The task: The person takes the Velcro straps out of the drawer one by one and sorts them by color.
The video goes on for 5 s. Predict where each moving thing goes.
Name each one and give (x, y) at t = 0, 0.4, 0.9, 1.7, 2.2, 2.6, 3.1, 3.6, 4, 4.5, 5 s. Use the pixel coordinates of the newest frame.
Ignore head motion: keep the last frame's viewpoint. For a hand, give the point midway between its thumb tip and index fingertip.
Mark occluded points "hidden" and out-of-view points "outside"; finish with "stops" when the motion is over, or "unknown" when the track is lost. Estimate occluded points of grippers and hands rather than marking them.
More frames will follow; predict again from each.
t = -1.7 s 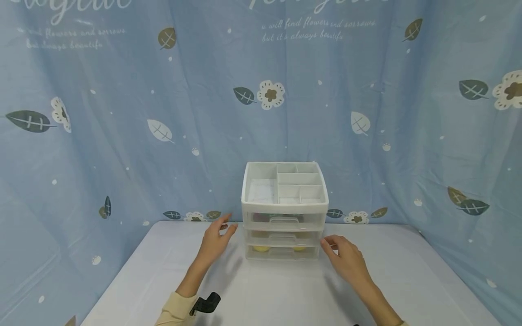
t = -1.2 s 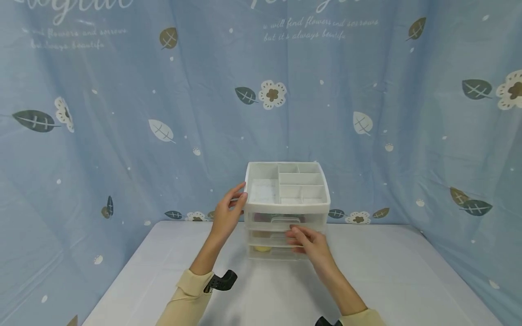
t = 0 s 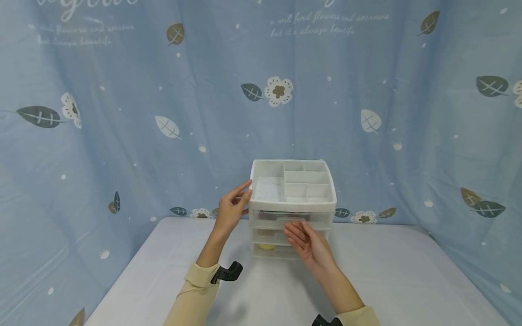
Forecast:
clear plastic drawer: (291, 220) (291, 226) (291, 233) (290, 245) stops
green Velcro strap roll: hidden (296, 229) (296, 229) (296, 229) (296, 229) (296, 229) (299, 235) (303, 237) (303, 237) (304, 236) (310, 230)
right hand: (297, 224) (297, 230) (299, 245) (296, 263) (294, 262) (295, 235) (296, 231) (294, 238) (293, 239) (295, 237) (302, 231)

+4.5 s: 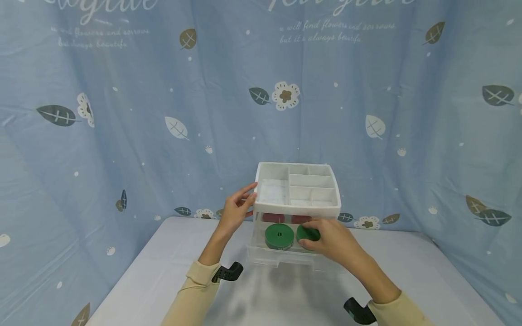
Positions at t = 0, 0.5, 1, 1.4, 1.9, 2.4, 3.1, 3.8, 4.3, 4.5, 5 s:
green Velcro strap roll: (310, 235) (317, 229) (351, 223) (358, 239) (352, 244) (346, 244) stops
right hand: (299, 238) (306, 233) (343, 222) (351, 237) (348, 246) (344, 248) (341, 246) (340, 249) (340, 258) (342, 259) (341, 241)

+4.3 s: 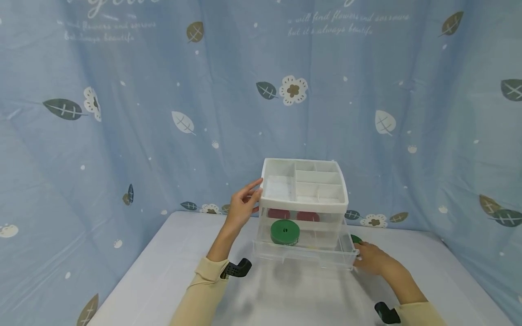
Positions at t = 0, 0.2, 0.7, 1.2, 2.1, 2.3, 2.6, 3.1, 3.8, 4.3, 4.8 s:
right hand: (346, 256) (349, 257) (349, 239) (334, 233) (285, 231) (276, 232) (269, 234) (269, 236) (269, 236) (270, 237) (279, 235)

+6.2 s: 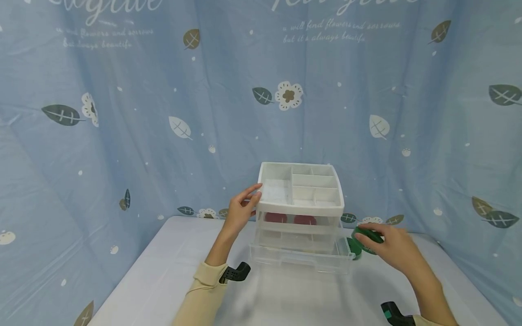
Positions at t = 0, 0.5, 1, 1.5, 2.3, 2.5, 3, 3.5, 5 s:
green Velcro strap roll: (369, 238) (374, 248) (372, 251) (372, 250) (373, 249) (371, 250) (376, 252) stops
right hand: (358, 235) (366, 245) (367, 249) (365, 251) (366, 251) (367, 249) (358, 226) (328, 239) (298, 266)

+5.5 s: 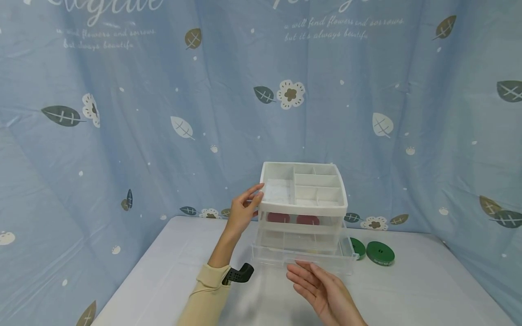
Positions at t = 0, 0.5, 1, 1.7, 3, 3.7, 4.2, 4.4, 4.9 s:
clear plastic drawer: (303, 250) (303, 249) (303, 238) (301, 224) stops
clear plastic drawer: hidden hidden hidden (293, 240) (299, 239) (300, 241) (299, 245) (300, 250) (300, 260)
right hand: (301, 265) (300, 264) (306, 247) (311, 230) (303, 243) (305, 244) (305, 252) (306, 258) (308, 276)

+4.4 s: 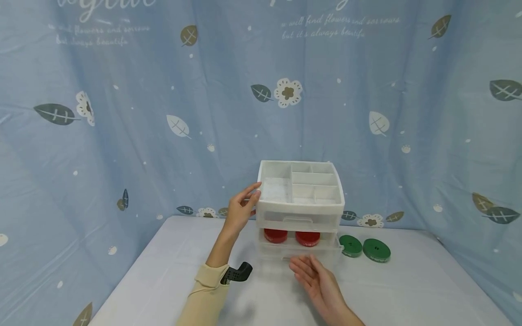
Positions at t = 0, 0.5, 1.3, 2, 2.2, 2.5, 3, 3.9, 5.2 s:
clear plastic drawer: (299, 249) (298, 258) (299, 263) stops
red Velcro strap roll: (308, 237) (308, 237) (308, 237) (308, 237) (308, 237) (307, 248) (305, 250) (306, 250) (368, 250)
right hand: (304, 256) (306, 274) (308, 278) (306, 252) (306, 237) (298, 244) (297, 253) (296, 254) (356, 248)

